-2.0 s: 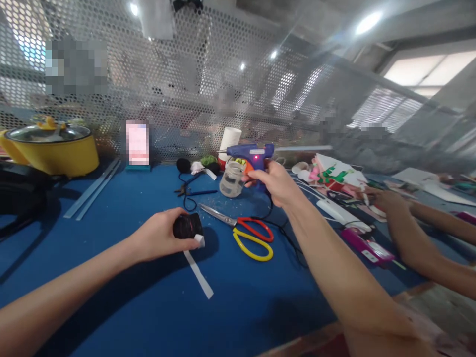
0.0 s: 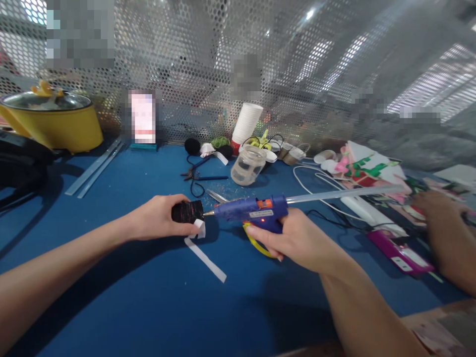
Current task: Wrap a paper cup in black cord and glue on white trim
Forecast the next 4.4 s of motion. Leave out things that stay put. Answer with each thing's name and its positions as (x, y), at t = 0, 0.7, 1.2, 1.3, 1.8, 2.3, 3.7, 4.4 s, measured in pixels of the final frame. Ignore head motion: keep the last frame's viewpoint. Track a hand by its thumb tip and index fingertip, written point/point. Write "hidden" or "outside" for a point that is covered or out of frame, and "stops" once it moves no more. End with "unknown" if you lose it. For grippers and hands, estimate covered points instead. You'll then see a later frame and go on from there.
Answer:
blue hot glue gun: (254, 210) (249, 205) (251, 204) (252, 202) (254, 201) (255, 202) (255, 196) (255, 201)
left hand: (200, 228)/(193, 211) (200, 232)/(194, 213) (201, 232)/(196, 207) (201, 233)/(197, 206) (200, 230)/(198, 202) (199, 231)/(197, 202) (201, 231)/(199, 201) (203, 224)/(195, 204)
right hand: (244, 230)/(258, 239) (241, 225)/(265, 240) (244, 223)/(255, 235) (245, 220)/(255, 233) (246, 220)/(259, 235) (247, 221)/(269, 240) (245, 213)/(253, 229) (246, 222)/(255, 233)

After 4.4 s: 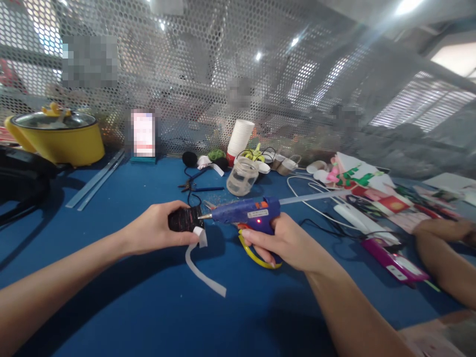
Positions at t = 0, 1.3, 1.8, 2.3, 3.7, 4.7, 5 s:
white trim strip: (195, 270) (200, 272) (200, 271) (200, 271) (198, 265) (203, 276) (202, 275)
blue hot glue gun: (248, 212) (252, 207) (254, 208) (255, 209) (254, 212) (255, 207) (256, 204)
right hand: (240, 232)/(249, 244) (244, 224)/(250, 240) (245, 227)/(264, 247) (245, 227)/(271, 253) (245, 232)/(251, 244) (244, 224)/(247, 238) (246, 218)/(245, 232)

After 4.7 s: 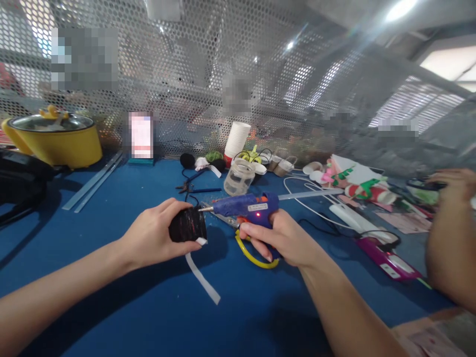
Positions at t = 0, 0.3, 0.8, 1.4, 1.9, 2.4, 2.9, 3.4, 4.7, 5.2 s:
black cord-wrapped paper cup: (187, 226) (188, 226) (183, 218) (181, 212) (183, 213) (189, 218) (195, 217) (190, 228) (180, 247) (177, 262)
white trim strip: (199, 277) (199, 276) (195, 270) (194, 264) (196, 258) (194, 259) (182, 238) (189, 217) (185, 230) (183, 241)
blue hot glue gun: (249, 207) (249, 204) (253, 153) (246, 162) (250, 165) stops
left hand: (198, 241)/(192, 210) (197, 240)/(192, 210) (196, 230)/(187, 204) (196, 225)/(184, 201) (200, 229)/(189, 205) (202, 240)/(193, 199) (191, 230)/(191, 218) (187, 210)/(181, 216) (184, 216)/(177, 221) (183, 225)/(173, 227)
right hand: (240, 224)/(243, 239) (242, 219)/(241, 232) (250, 158)/(250, 169) (249, 166)/(247, 171) (202, 222)/(201, 225) (208, 218)/(209, 224) (203, 223)/(207, 231) (201, 227)/(206, 235) (196, 242)/(200, 249) (194, 255)/(198, 260)

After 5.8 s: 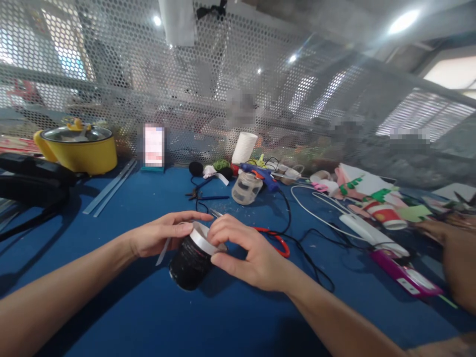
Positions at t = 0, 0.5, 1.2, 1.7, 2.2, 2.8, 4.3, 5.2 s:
black cord-wrapped paper cup: (193, 259) (200, 246) (202, 247) (199, 249) (195, 251) (197, 250) (202, 250) (200, 247)
white trim strip: (200, 241) (191, 228) (193, 229) (203, 231) (202, 226) (205, 224) (210, 226) (196, 227)
left hand: (197, 226)/(212, 219) (211, 228)/(210, 210) (211, 230)/(210, 213) (195, 221)/(209, 214) (190, 215)/(211, 217) (194, 217)/(212, 220) (202, 217)/(213, 220) (212, 229)/(208, 210)
right hand: (212, 257)/(213, 253) (212, 240)/(219, 246) (210, 236)/(216, 245) (218, 234)/(218, 239) (225, 231)/(219, 237) (222, 229)/(218, 241) (225, 225)/(215, 238) (209, 234)/(213, 241)

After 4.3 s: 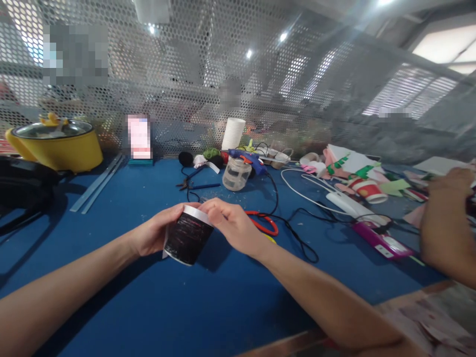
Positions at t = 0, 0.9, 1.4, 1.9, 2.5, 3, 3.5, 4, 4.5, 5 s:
black cord-wrapped paper cup: (188, 236) (188, 234) (190, 208) (187, 205) (187, 210) (187, 213) (182, 214) (179, 216) stops
white trim strip: (196, 213) (183, 216) (185, 208) (181, 227) (182, 234) (191, 229) (189, 230) (180, 232) stops
blue hot glue gun: (248, 160) (248, 160) (248, 160) (248, 160) (248, 160) (247, 152) (241, 192) (233, 213) stops
left hand: (187, 206)/(200, 208) (198, 216)/(196, 199) (195, 217)/(190, 208) (197, 211)/(192, 197) (198, 218)/(188, 202) (199, 225)/(187, 207) (192, 226)/(184, 212) (188, 225)/(179, 218) stops
right hand: (207, 210)/(201, 224) (195, 221)/(200, 228) (201, 213)/(203, 219) (200, 217)/(201, 223) (245, 157)/(245, 161) (243, 154)/(247, 161) (235, 210)/(232, 216) (227, 227)/(233, 235) (226, 230)/(233, 238) (227, 228)/(241, 240)

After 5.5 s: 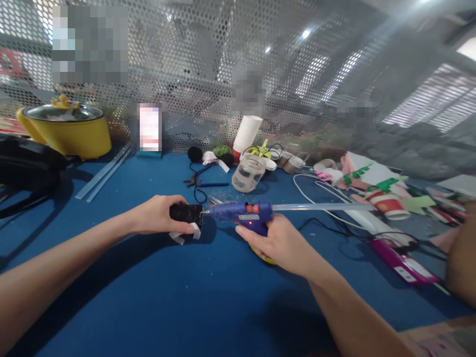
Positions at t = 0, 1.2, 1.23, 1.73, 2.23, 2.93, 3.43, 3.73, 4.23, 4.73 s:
white trim strip: (187, 232) (189, 227) (189, 228) (178, 224) (177, 223) (178, 231) (177, 234) (176, 231) (203, 225) (202, 222)
blue hot glue gun: (244, 214) (249, 203) (249, 204) (251, 206) (253, 207) (255, 200) (254, 200) (254, 202) (259, 192) (262, 148)
left hand: (194, 229)/(188, 215) (198, 223)/(191, 210) (198, 222)/(191, 210) (195, 211)/(189, 210) (194, 208)/(189, 201) (201, 222)/(193, 201) (202, 224)/(195, 201) (200, 219)/(192, 199) (202, 225)/(194, 196) (202, 220)/(194, 194)
right hand: (236, 229)/(261, 248) (240, 216)/(244, 235) (240, 216)/(244, 235) (241, 223)/(245, 242) (243, 224)/(251, 242) (244, 214)/(248, 235) (244, 214)/(247, 234) (244, 218)/(248, 235) (248, 204)/(246, 218) (256, 148)/(258, 161)

